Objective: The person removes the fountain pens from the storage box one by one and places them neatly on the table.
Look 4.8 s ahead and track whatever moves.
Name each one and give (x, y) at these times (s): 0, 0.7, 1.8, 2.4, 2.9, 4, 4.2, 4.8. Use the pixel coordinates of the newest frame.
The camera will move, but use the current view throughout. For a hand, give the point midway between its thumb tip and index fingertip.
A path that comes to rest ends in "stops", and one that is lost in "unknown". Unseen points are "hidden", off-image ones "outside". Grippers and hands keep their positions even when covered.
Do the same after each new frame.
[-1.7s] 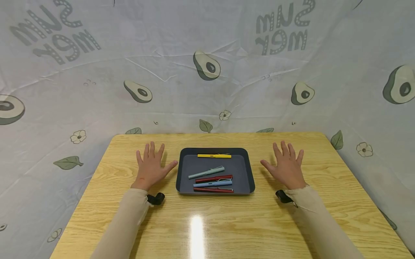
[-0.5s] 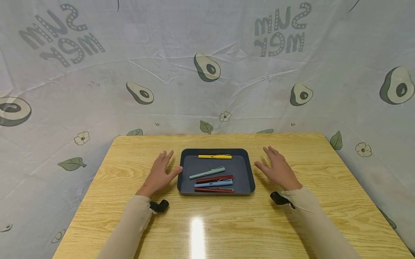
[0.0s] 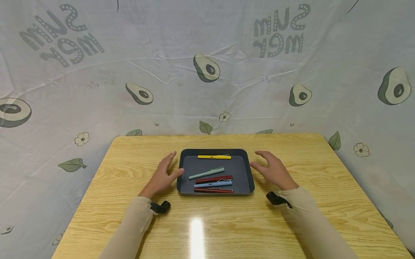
pale green fountain pen: (207, 173) (207, 173) (207, 173) (206, 173) (206, 174) (205, 174) (206, 172) (213, 161)
right hand: (257, 157) (243, 156) (226, 166) (224, 169) (224, 171) (224, 172) (224, 169) (232, 157)

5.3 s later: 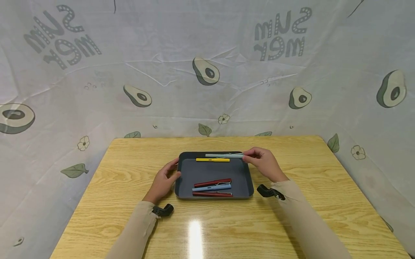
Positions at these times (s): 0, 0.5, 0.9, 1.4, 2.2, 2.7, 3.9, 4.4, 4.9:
pale green fountain pen: (225, 155) (233, 154) (239, 154) (247, 155) (260, 155) (269, 158) (272, 164) (271, 166) (271, 168)
right hand: (246, 156) (254, 156) (260, 155) (267, 156) (281, 157) (290, 158) (292, 163) (291, 165) (290, 167)

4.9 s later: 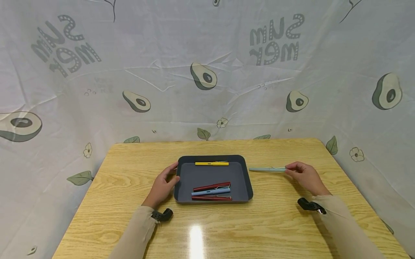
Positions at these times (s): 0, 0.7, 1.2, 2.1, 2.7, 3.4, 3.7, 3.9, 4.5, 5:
pale green fountain pen: (268, 170) (269, 170) (269, 170) (267, 167) (260, 163) stops
right hand: (289, 169) (288, 171) (288, 172) (288, 167) (262, 158) (248, 164) stops

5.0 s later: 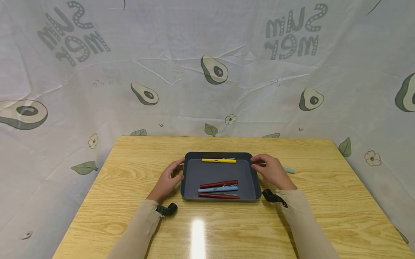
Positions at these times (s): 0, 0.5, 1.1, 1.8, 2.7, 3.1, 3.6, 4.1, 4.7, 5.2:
dark red fountain pen: (219, 184) (219, 184) (219, 184) (219, 184) (219, 184) (219, 180) (222, 177) (226, 174) (229, 170) (230, 163)
right hand: (255, 163) (247, 168) (237, 177) (235, 182) (239, 184) (238, 179) (241, 174) (243, 170) (249, 165) (251, 160)

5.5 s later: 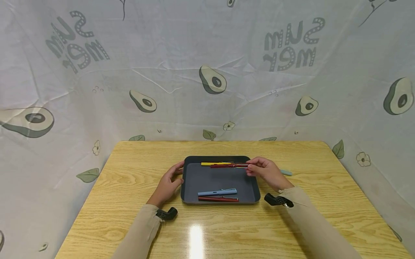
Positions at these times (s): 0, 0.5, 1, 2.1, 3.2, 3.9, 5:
dark red fountain pen: (230, 165) (232, 165) (234, 165) (260, 162) (276, 161) (280, 160) (283, 163)
right hand: (251, 165) (253, 164) (255, 165) (279, 162) (292, 159) stops

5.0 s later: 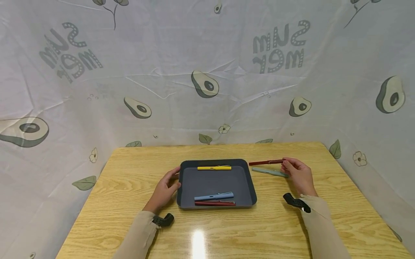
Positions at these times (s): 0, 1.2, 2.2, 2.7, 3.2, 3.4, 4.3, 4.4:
dark red fountain pen: (267, 162) (268, 164) (260, 156) stops
right hand: (286, 160) (287, 166) (278, 159) (270, 160) (261, 162) (259, 162) (253, 163) (253, 163)

